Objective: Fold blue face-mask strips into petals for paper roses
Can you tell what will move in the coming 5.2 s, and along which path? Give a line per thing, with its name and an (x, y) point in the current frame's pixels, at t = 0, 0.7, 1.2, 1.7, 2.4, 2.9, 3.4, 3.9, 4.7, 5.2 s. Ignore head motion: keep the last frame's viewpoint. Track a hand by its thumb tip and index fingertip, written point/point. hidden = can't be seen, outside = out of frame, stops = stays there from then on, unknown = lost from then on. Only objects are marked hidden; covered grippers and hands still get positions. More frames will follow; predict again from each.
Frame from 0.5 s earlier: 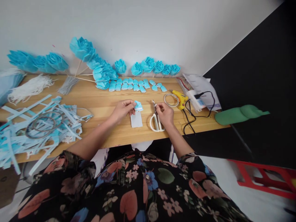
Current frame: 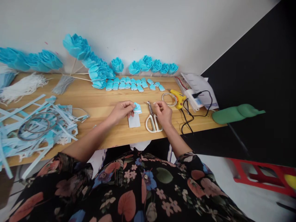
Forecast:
folded blue mask petal: (137, 108) (149, 133) (147, 130) (141, 114) (139, 115) (136, 111) (142, 110) (143, 111) (139, 106) (117, 97)
left hand: (138, 106)/(135, 111) (151, 131)/(149, 135) (148, 127)/(145, 131) (142, 111)/(140, 115) (140, 110)/(138, 116) (138, 105)/(137, 112) (143, 112)/(139, 115) (143, 115)/(138, 117) (139, 110)/(134, 113) (117, 101)/(114, 107)
right hand: (156, 104)/(155, 104) (158, 122)/(156, 121) (162, 118)/(160, 118) (151, 114)/(147, 112) (145, 116)/(141, 115) (145, 115)/(138, 111) (144, 110)/(144, 100) (140, 113)/(141, 101) (160, 113)/(160, 106) (164, 118)/(161, 114)

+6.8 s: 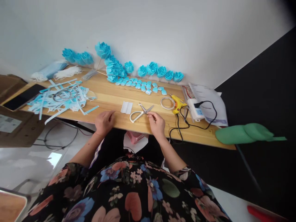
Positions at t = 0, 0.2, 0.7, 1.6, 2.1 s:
left hand: (113, 114)/(115, 112) (113, 114)/(116, 112) (115, 116)/(118, 115) (115, 119)/(119, 119) (116, 119)/(119, 119)
right hand: (151, 116)/(147, 114) (151, 115)/(147, 113) (150, 115)/(147, 112) (149, 93)/(147, 91) (154, 91)/(154, 87)

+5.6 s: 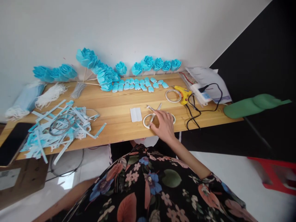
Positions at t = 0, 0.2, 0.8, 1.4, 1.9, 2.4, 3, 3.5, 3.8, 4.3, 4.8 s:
white and blue mask square: (136, 114) (136, 114) (136, 114) (137, 116) (147, 103) (152, 105) (149, 102) (151, 102) (150, 101) (151, 100) (148, 98)
right hand: (151, 123)/(153, 111) (150, 121)/(153, 109) (154, 118)/(156, 104) (158, 122)/(158, 108) (152, 111)/(150, 101) (157, 100)/(157, 88) (159, 106)/(156, 102) (157, 104)/(157, 104) (156, 103)/(156, 104) (152, 106)/(152, 94) (154, 103)/(155, 91)

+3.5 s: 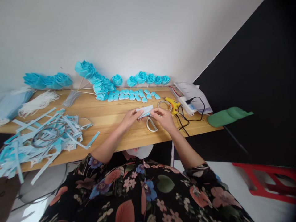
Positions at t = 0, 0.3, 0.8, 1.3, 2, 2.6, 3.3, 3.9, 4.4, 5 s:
white and blue mask square: (145, 112) (144, 110) (145, 110) (142, 107) (144, 109) (144, 109) (147, 111) (147, 117) stops
left hand: (146, 111)/(145, 114) (146, 115)/(143, 110) (143, 112)/(142, 104) (141, 109)/(142, 112) (144, 111)/(142, 115) (145, 112)/(144, 116) (145, 111)/(143, 113) (148, 116)/(146, 117) stops
right hand: (151, 113)/(150, 114) (150, 112)/(150, 113) (146, 115)/(146, 104) (148, 112)/(149, 101) (146, 116)/(143, 117) (147, 112)/(148, 110) (145, 114)/(146, 109) (147, 112)/(148, 111) (149, 115)/(147, 115) (147, 115)/(147, 111)

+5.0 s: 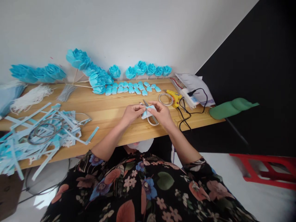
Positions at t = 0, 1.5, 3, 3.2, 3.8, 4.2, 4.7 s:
white and blue mask square: (148, 112) (146, 111) (151, 106) (151, 106) (148, 107) stops
right hand: (148, 109)/(148, 104) (147, 110)/(145, 103) (151, 107)/(151, 98) (150, 108)/(150, 98) (152, 112)/(148, 110) (150, 111)/(149, 111) (150, 110)/(149, 101)

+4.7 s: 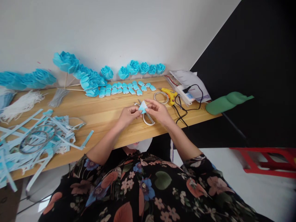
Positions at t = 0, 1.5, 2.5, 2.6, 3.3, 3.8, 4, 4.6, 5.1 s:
white and blue mask square: (143, 107) (143, 107) (144, 115) (144, 114) (144, 112) (143, 115) (143, 115) (143, 111) (142, 111)
left hand: (145, 111)/(140, 115) (143, 111)/(140, 115) (147, 115)/(141, 116) (146, 114)/(142, 116) (147, 115)/(141, 117) (148, 117)/(142, 117) (147, 114)/(142, 116) (144, 111)/(142, 112) (144, 111)/(141, 113)
right hand: (145, 110)/(143, 101) (144, 110)/(144, 102) (146, 111)/(142, 111) (148, 111)/(142, 111) (143, 113)/(142, 107) (145, 113)/(142, 113) (146, 113)/(140, 112) (149, 107)/(144, 102) (145, 112)/(143, 107)

